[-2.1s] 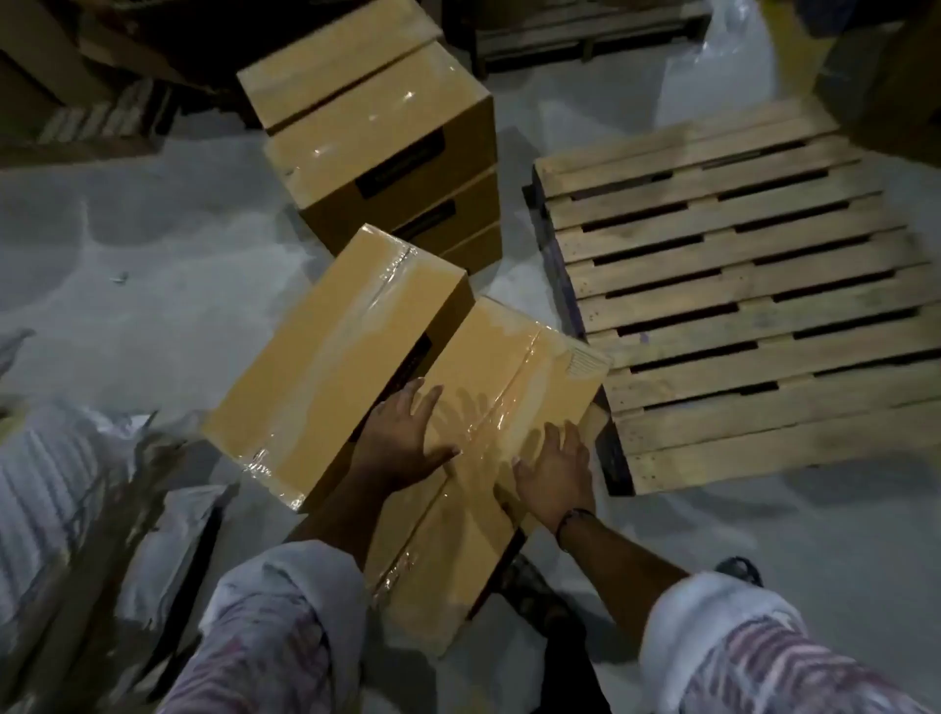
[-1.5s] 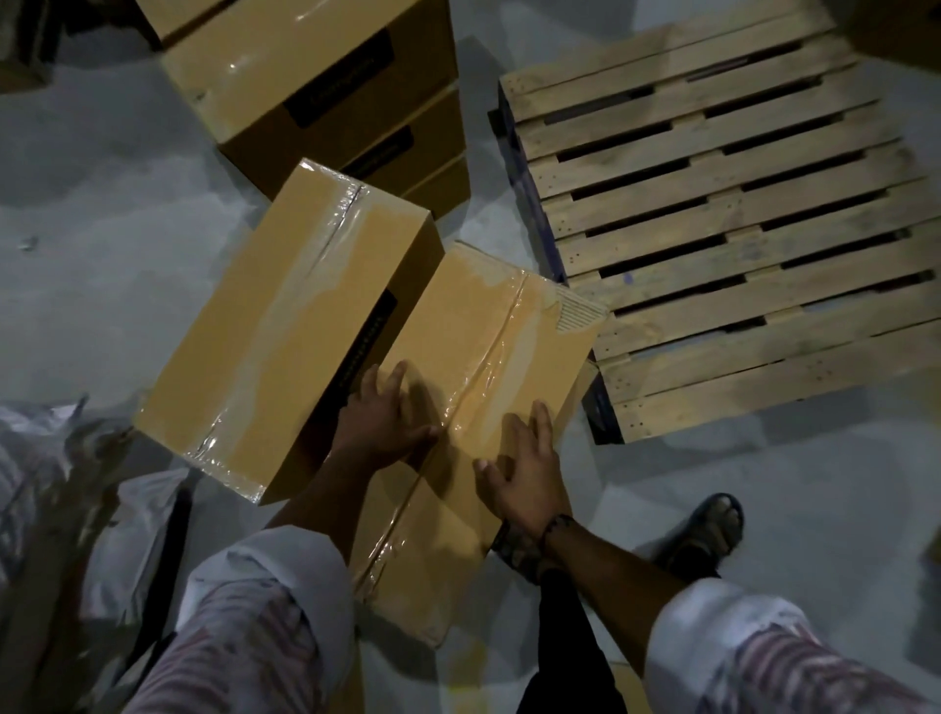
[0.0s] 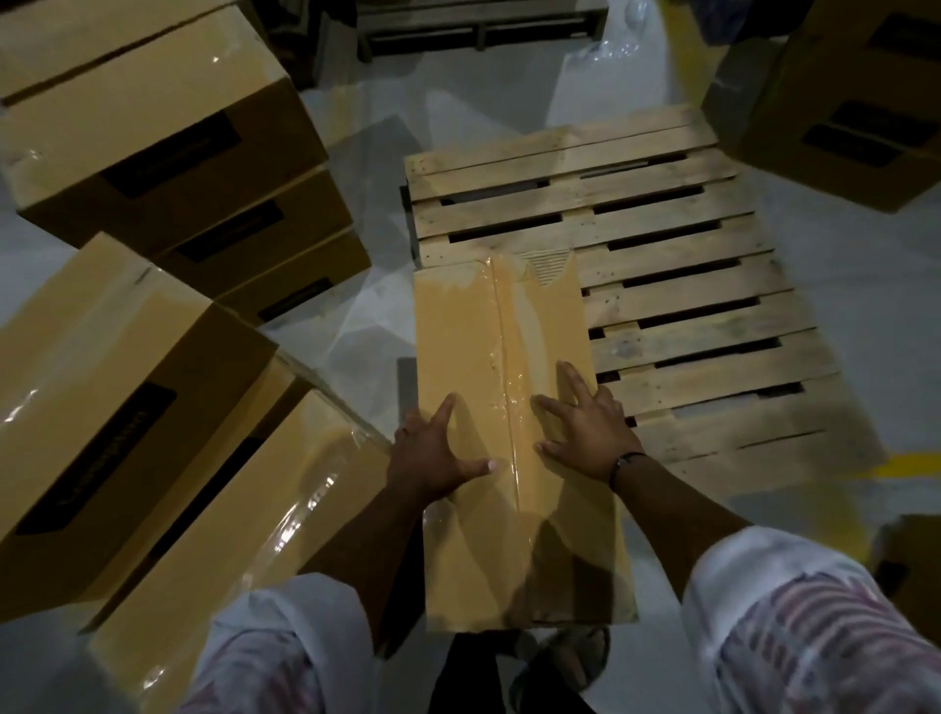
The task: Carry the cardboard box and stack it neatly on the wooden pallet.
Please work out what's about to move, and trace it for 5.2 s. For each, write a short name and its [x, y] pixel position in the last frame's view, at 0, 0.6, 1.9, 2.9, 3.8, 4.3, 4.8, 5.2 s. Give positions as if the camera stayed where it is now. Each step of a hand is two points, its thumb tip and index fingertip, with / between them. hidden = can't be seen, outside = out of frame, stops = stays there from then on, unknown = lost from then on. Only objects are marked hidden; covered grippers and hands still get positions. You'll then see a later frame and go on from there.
taped brown cardboard box: [512, 434] [496, 391] [508, 427] [526, 453] [525, 455] [524, 451] stops
left hand: [499, 461]/[450, 390] [485, 431]/[449, 391] [468, 548]/[479, 498] [483, 568]/[492, 524] [482, 563]/[489, 527] [481, 565]/[487, 526] [485, 569]/[488, 530] [481, 565]/[480, 518]
right hand: [537, 441]/[537, 394] [517, 414]/[518, 382] [567, 531]/[560, 493] [581, 568]/[575, 531] [601, 557]/[574, 529] [593, 559]/[574, 530] [588, 563]/[574, 533] [552, 539]/[536, 503]

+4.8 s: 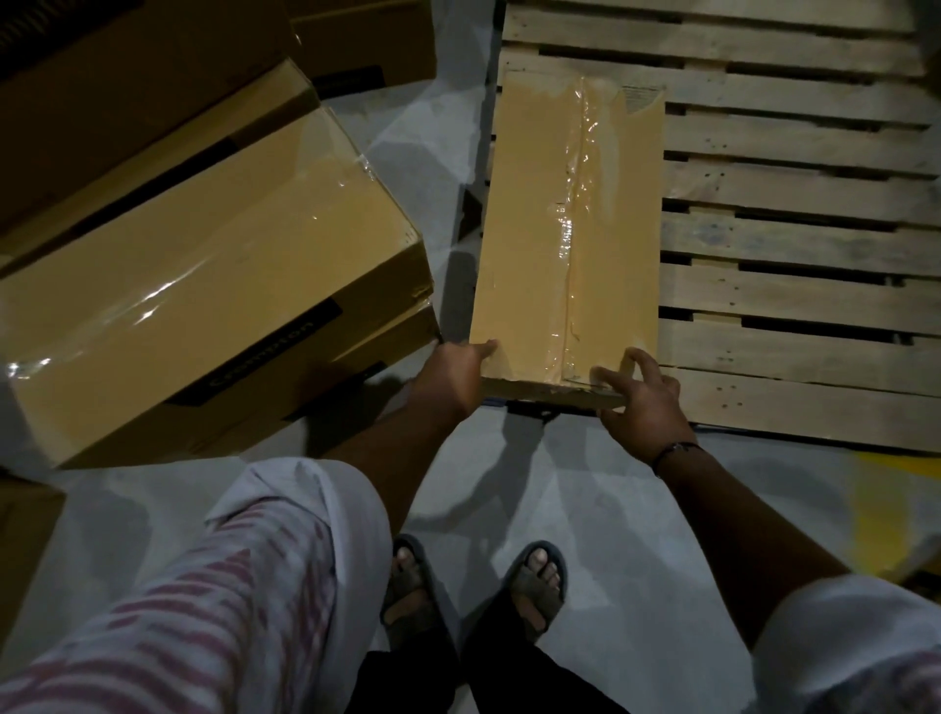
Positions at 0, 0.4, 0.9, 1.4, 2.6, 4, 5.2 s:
taped brown cardboard box: [570, 236] [577, 224] [584, 240] [584, 254] [583, 258] [571, 241] [559, 236]
left hand: [473, 377]/[490, 338] [475, 342]/[491, 292] [503, 213]/[511, 167] [501, 175]/[508, 141] [479, 145]/[465, 151] [480, 326]/[495, 281] [458, 373]/[483, 325]
right hand: [604, 410]/[596, 374] [577, 342]/[570, 297] [531, 179]/[534, 135] [512, 119]/[512, 71] [493, 112]/[496, 61] [519, 297]/[524, 246] [602, 393]/[586, 350]

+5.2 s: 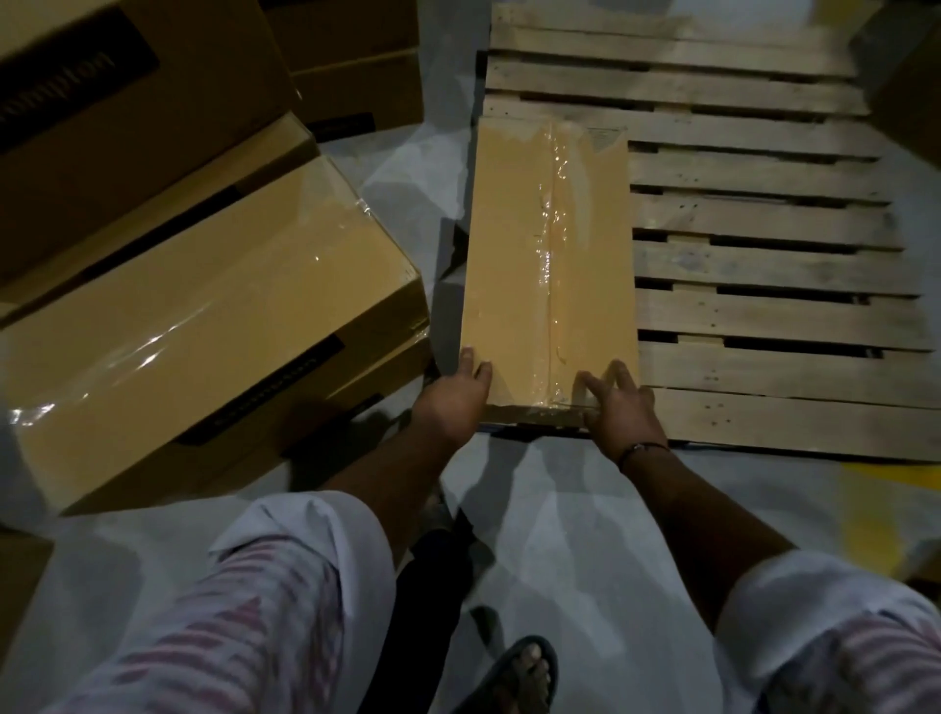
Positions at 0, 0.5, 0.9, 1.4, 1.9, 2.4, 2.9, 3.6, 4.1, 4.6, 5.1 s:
taped brown cardboard box: [548, 268] [539, 242] stops
taped brown cardboard box: [125, 110] [125, 110] [125, 110] [125, 110] [125, 110] [125, 110] [125, 158] [96, 224] [326, 524] [670, 596] [886, 450]
left hand: [460, 402]/[482, 355] [380, 473]/[402, 403] outside outside outside outside outside outside unknown
right hand: [599, 417]/[580, 375] [464, 444]/[483, 363] outside/[133, 213] outside outside outside outside outside unknown

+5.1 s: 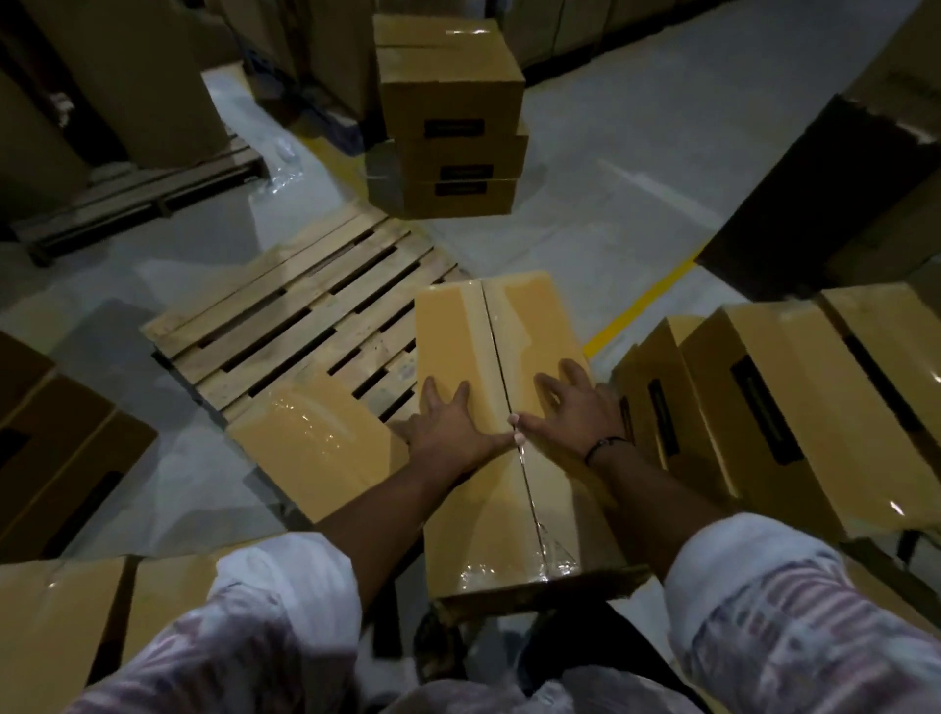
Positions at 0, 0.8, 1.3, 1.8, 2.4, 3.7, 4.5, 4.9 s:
taped brown cardboard box: [515, 439] [467, 374] [427, 385] [418, 390] stops
left hand: [526, 434]/[462, 380] [479, 364]/[423, 355] [444, 390]/[403, 382] [446, 415]/[414, 401] [478, 477]/[442, 438] [459, 482]/[441, 450] [464, 476]/[438, 454] [456, 472]/[417, 440]
right hand: [514, 417]/[541, 377] [474, 360]/[469, 328] [438, 381]/[428, 352] [446, 390]/[426, 367] [496, 434]/[472, 403] [501, 434]/[477, 413] [489, 436]/[475, 413] [465, 414]/[459, 390]

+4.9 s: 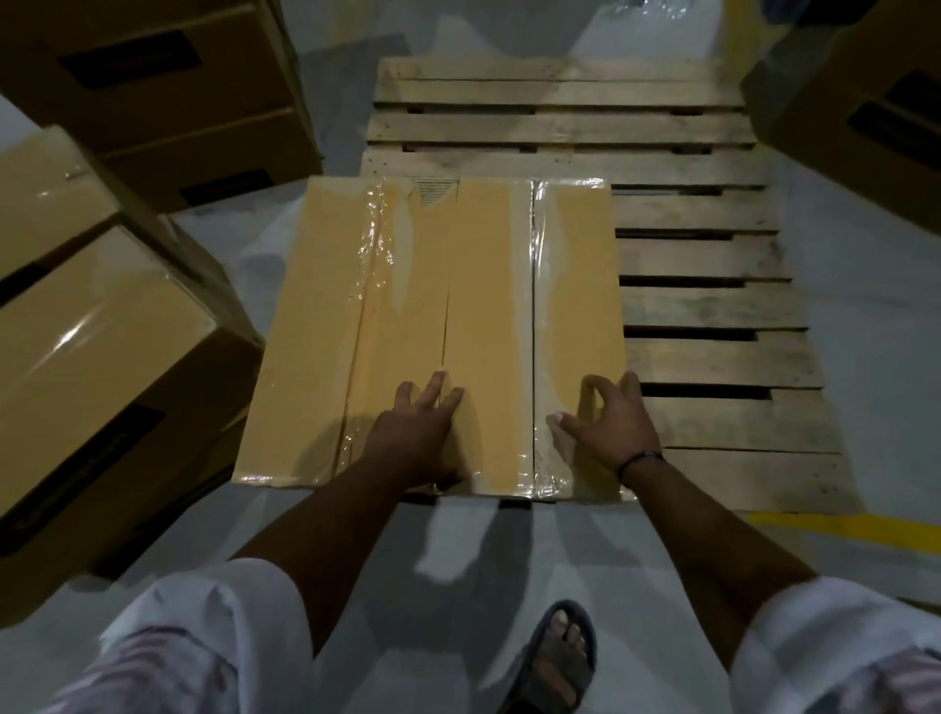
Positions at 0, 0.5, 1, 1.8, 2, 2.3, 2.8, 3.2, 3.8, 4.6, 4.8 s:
taped brown cardboard box: hidden hidden hidden hidden hidden outside hidden hidden outside [852, 311] [788, 306]
left hand: [460, 478]/[459, 384] [505, 497]/[497, 412] unknown
right hand: [556, 420]/[587, 381] [570, 416]/[600, 354] unknown

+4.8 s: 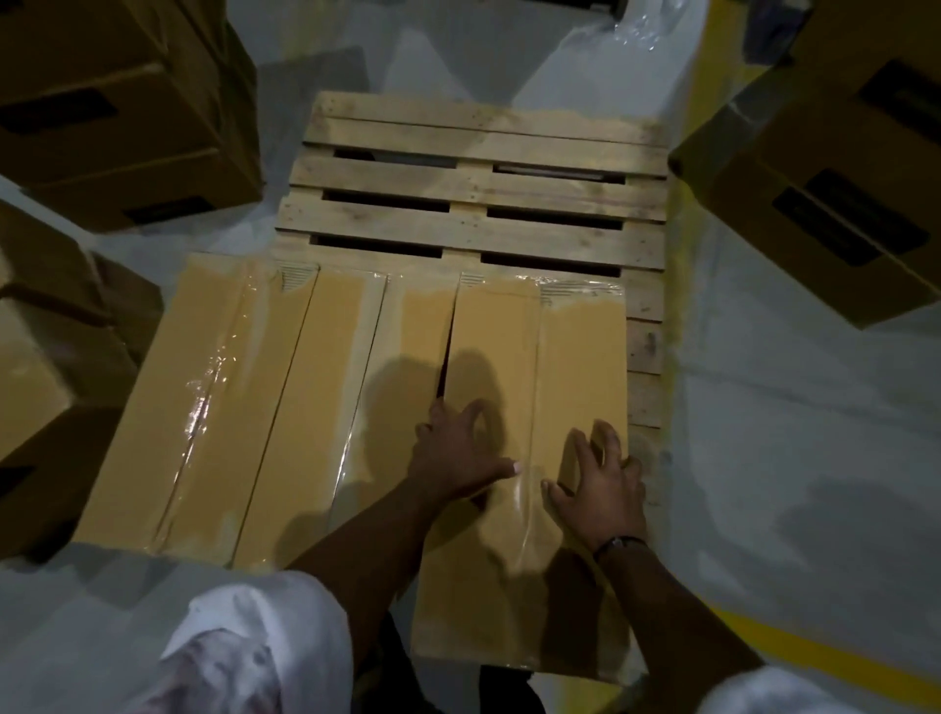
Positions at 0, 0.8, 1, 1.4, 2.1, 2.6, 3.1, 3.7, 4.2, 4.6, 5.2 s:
taped brown cardboard box: [529, 464] [510, 459] [500, 475] [497, 500] [497, 502] [495, 506] [497, 506] [500, 509] [508, 548] stops
left hand: [521, 466]/[480, 397] [425, 590]/[442, 504] [395, 625]/[425, 547] [400, 608]/[420, 558] [404, 566]/[399, 570] [407, 596]/[403, 571] [394, 606]/[412, 566] [391, 612]/[411, 571] outside outside outside
right hand: [545, 480]/[577, 429] [527, 562]/[551, 504] [511, 628]/[545, 562] [519, 633]/[537, 591] [529, 636]/[546, 589] [523, 644]/[542, 598] [519, 644]/[540, 594] [523, 647]/[540, 595] outside outside outside

